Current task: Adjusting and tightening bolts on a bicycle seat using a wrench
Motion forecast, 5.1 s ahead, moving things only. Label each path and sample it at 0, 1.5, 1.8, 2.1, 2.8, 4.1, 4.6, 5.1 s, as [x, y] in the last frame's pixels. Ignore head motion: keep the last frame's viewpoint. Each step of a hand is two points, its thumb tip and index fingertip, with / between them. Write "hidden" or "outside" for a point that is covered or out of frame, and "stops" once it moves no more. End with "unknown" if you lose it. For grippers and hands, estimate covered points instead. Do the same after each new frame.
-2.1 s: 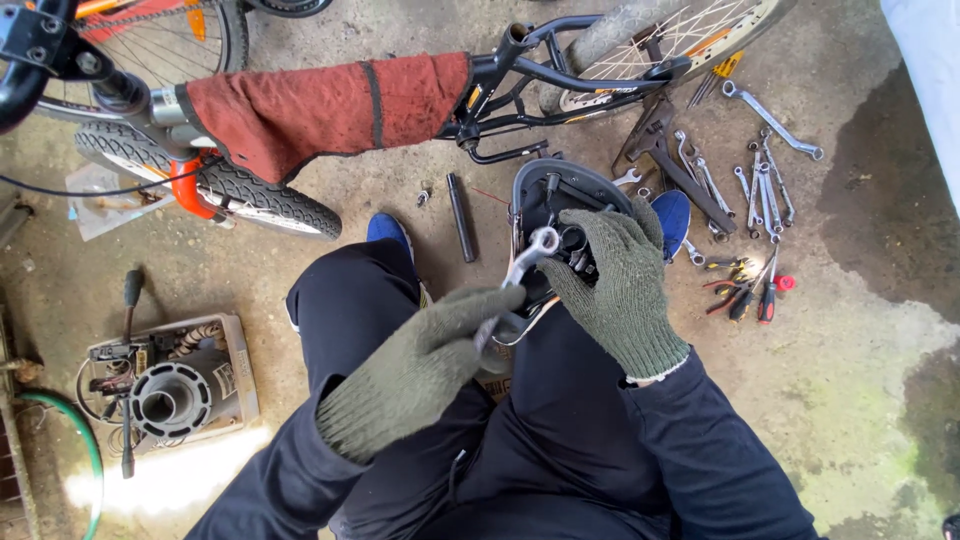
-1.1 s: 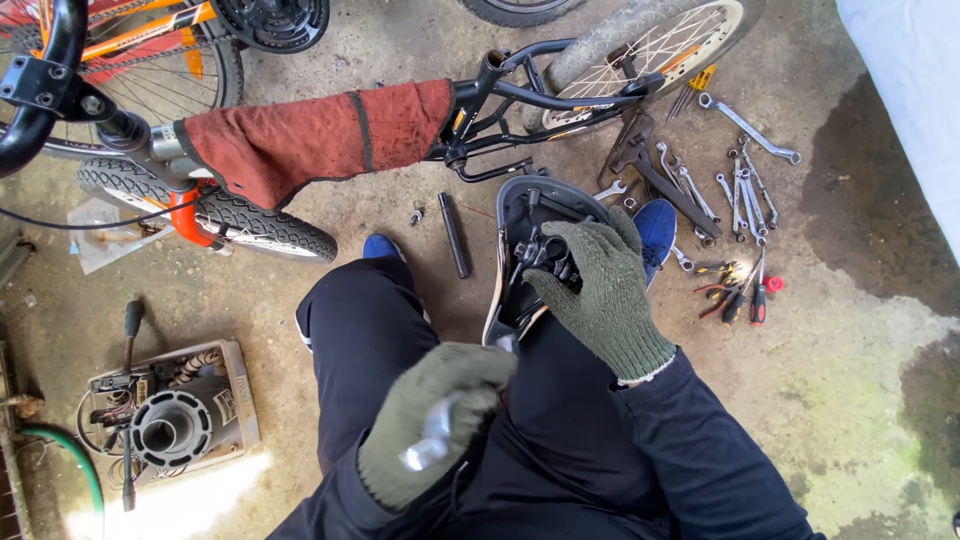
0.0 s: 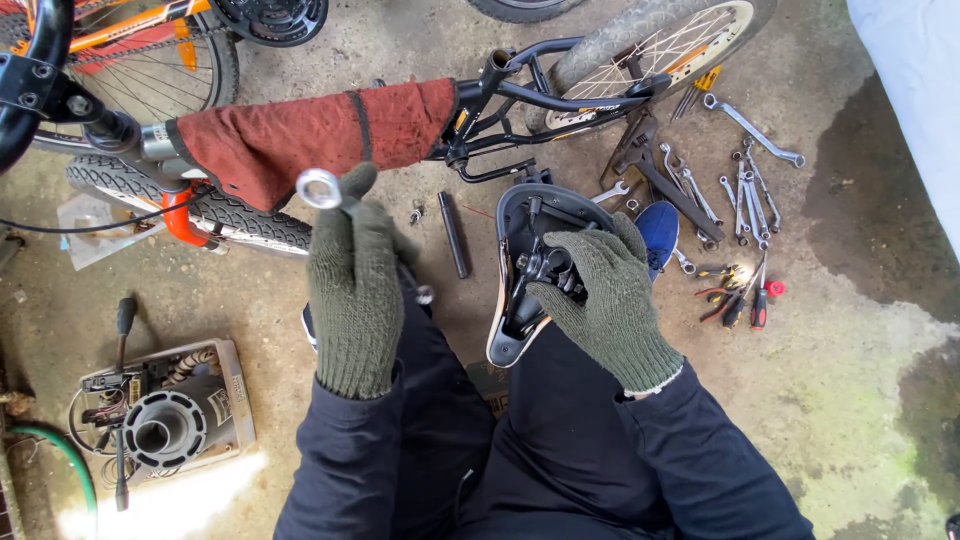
silver offset ring wrench: [382, 247] [487, 180] [504, 161] [518, 152] [460, 324] [436, 298] [457, 219] [469, 266]
left hand: [383, 189]/[407, 209] [496, 106]/[517, 143] [526, 87]/[552, 139] [547, 113]/[548, 63] [462, 282]/[454, 309] [387, 366]/[418, 318] [391, 240]/[438, 183] [428, 298]/[453, 282]

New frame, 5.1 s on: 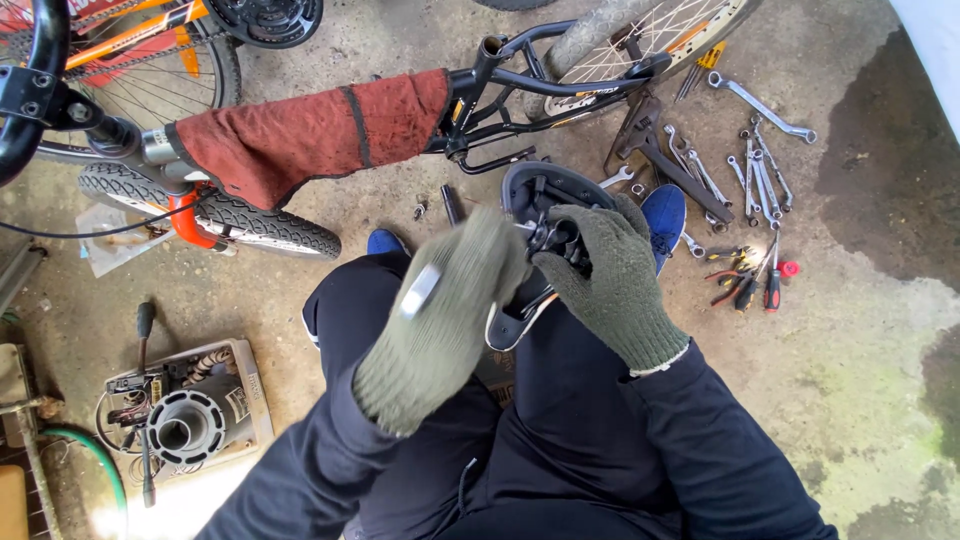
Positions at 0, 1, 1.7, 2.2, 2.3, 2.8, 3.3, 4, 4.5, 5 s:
silver offset ring wrench: [474, 258] [467, 281] [468, 280] [427, 265] [429, 264] [440, 283] [415, 241] [483, 256] stops
left hand: [435, 292]/[459, 275] [419, 288]/[439, 293] [422, 286]/[420, 315] [395, 269]/[420, 268] [420, 278]/[429, 264] [428, 265]/[467, 256] [439, 186]/[458, 206] [517, 256]/[515, 239] [523, 257]/[521, 237] [524, 254]/[521, 234]
right hand: [540, 257]/[552, 212] [545, 261]/[556, 216] [548, 265]/[559, 218] [543, 265]/[554, 219] [544, 265]/[555, 218] [544, 266]/[555, 221] [539, 269]/[553, 223] [530, 267]/[550, 223] stops

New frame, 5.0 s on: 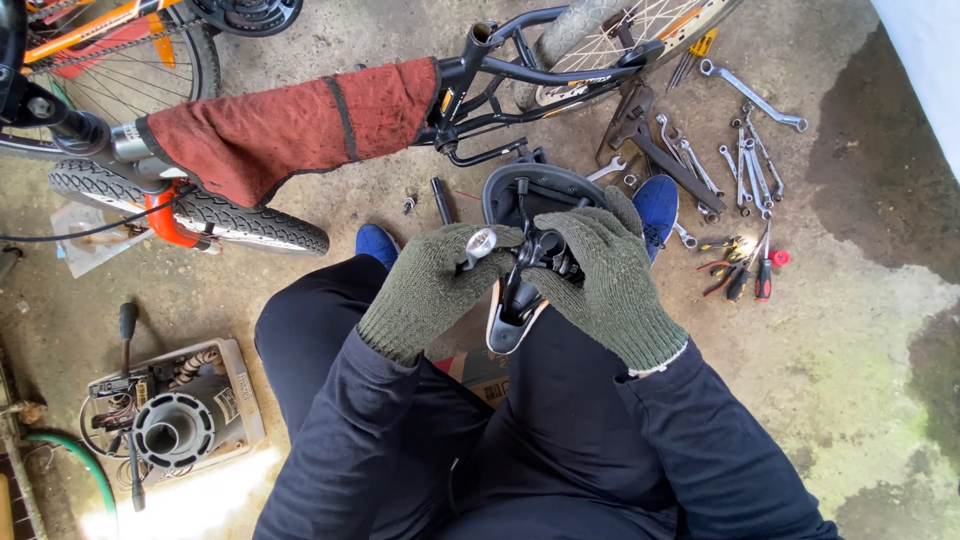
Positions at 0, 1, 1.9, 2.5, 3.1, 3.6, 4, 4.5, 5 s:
silver offset ring wrench: [470, 260] [463, 263] [459, 265] [459, 267] [467, 271] [464, 268] [453, 261] [447, 257] [395, 241]
left hand: [517, 253]/[514, 232] [520, 258]/[521, 230] [517, 258]/[515, 232] [519, 259]/[518, 236] [509, 256]/[512, 228] [515, 258]/[513, 228] [506, 245]/[503, 208] [502, 237]/[498, 214] [331, 157]/[369, 143]

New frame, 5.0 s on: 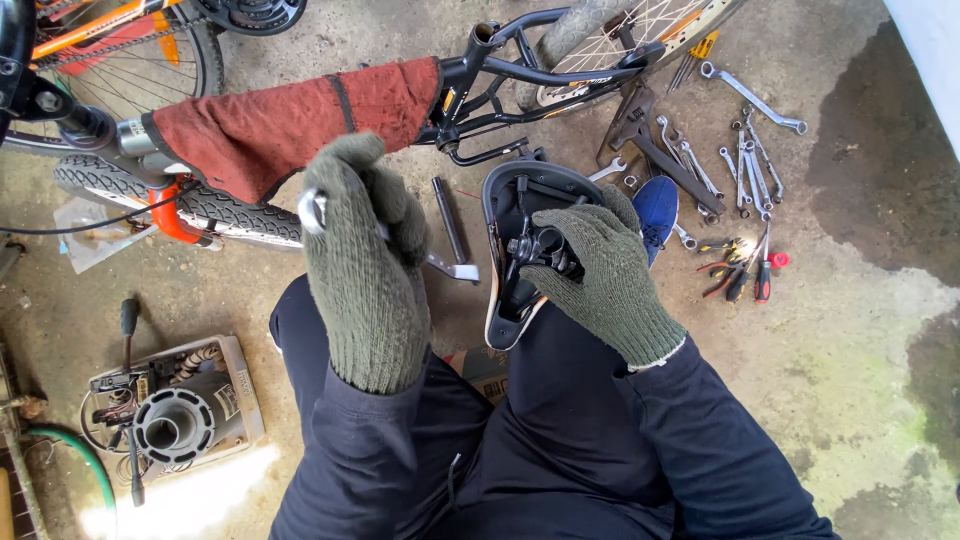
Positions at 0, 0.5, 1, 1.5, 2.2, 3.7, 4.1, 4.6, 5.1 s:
silver offset ring wrench: [396, 245] [444, 203] [463, 212] [465, 225] [466, 305] [407, 308] [467, 285] [502, 287] [504, 286]
left hand: [335, 163]/[372, 149] [387, 97]/[439, 99] [430, 121]/[486, 131] [444, 135]/[477, 148] [471, 288]/[520, 292] [363, 311]/[400, 327] [482, 247]/[500, 225] [521, 266]/[495, 237] [529, 266]/[504, 227]
right hand: [525, 269]/[536, 219] [530, 272]/[542, 218] [530, 271]/[539, 217] [526, 271]/[534, 223] [521, 275]/[535, 219] [540, 272]/[554, 224] [531, 267]/[543, 221] [507, 262]/[516, 220] [527, 254]/[533, 214]

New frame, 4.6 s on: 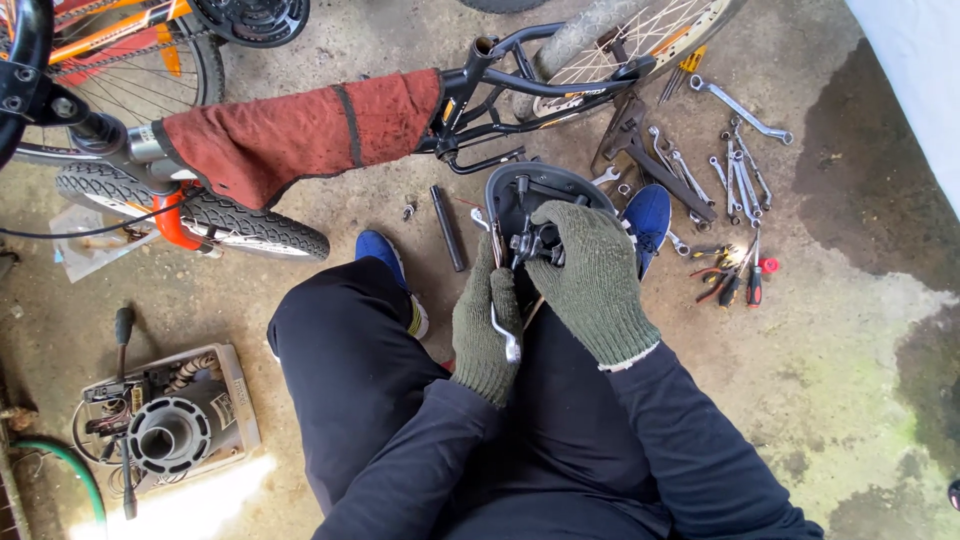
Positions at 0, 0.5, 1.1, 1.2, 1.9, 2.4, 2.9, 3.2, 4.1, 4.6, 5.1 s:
silver offset ring wrench: [494, 285] [495, 284] [497, 282] [497, 282] [498, 275] [496, 272] [498, 268] [496, 266] [501, 265] [492, 267] [376, 313]
black bicycle saddle: [540, 245] [540, 244] [538, 242] [537, 240] [542, 237] [541, 233] [550, 234] [550, 233] [556, 233] [544, 233] [536, 233]
left hand: [511, 264]/[486, 236] [520, 264]/[495, 226] [521, 264]/[491, 225] [523, 265]/[492, 222] [530, 255]/[499, 227] [523, 259]/[504, 238] [532, 258]/[505, 243] [529, 256]/[507, 246] [544, 280]/[505, 243] [528, 274]/[493, 225] [421, 279]/[442, 258]
right hand: [498, 261]/[506, 219] [518, 253]/[523, 214] [514, 244]/[527, 196] [520, 254]/[532, 193] [551, 254]/[563, 214] [550, 262]/[564, 211] [531, 265]/[550, 203] [524, 266]/[546, 197] [539, 242]/[559, 202] [531, 225]/[543, 188] [531, 253]/[538, 206]

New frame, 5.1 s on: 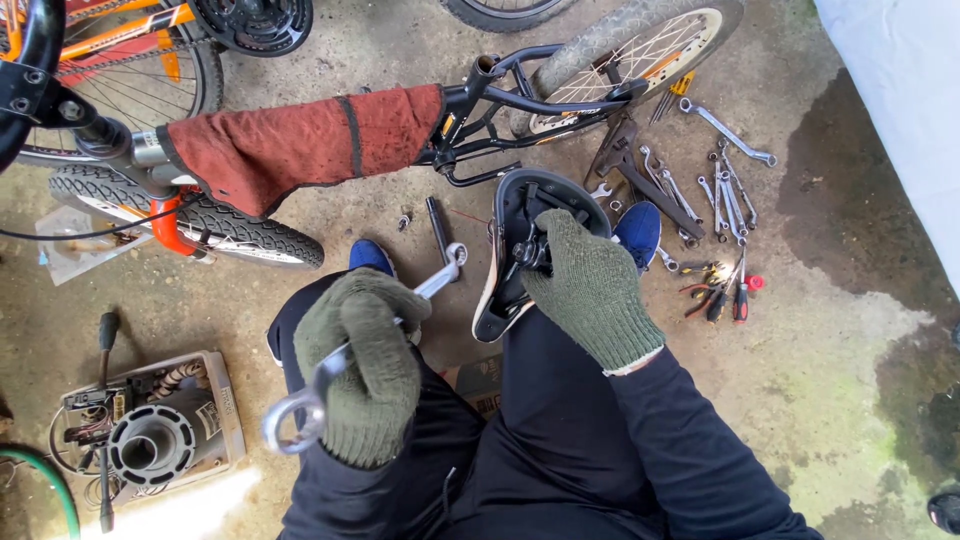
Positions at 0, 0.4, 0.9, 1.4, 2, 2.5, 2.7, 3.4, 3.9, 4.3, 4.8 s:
silver offset ring wrench: [382, 322] [481, 279] [514, 243] [511, 186] [398, 206] [415, 204] [409, 196] [479, 214] [475, 180] [467, 188] [444, 190]
black bicycle saddle: [535, 247] [535, 250] [532, 258] [528, 264] [520, 260] [521, 259] [521, 260] [523, 263] [519, 268] [511, 270] [506, 275]
left hand: [428, 290]/[448, 270] [503, 230]/[500, 249] [527, 205]/[512, 251] [541, 164]/[507, 224] [368, 151]/[439, 165] [371, 159]/[392, 153] [401, 159]/[403, 144] [522, 213]/[522, 189] [486, 148]/[503, 122] [475, 132]/[470, 120] [446, 122]/[464, 101]
right hand: [530, 267]/[538, 222] [522, 269]/[532, 228] [505, 273]/[523, 239] [508, 277]/[519, 246] [489, 273]/[523, 254] [495, 263]/[524, 254] [499, 265]/[524, 248] [500, 279]/[508, 241] [488, 276]/[510, 267] [488, 274]/[512, 267] [496, 290]/[493, 271]

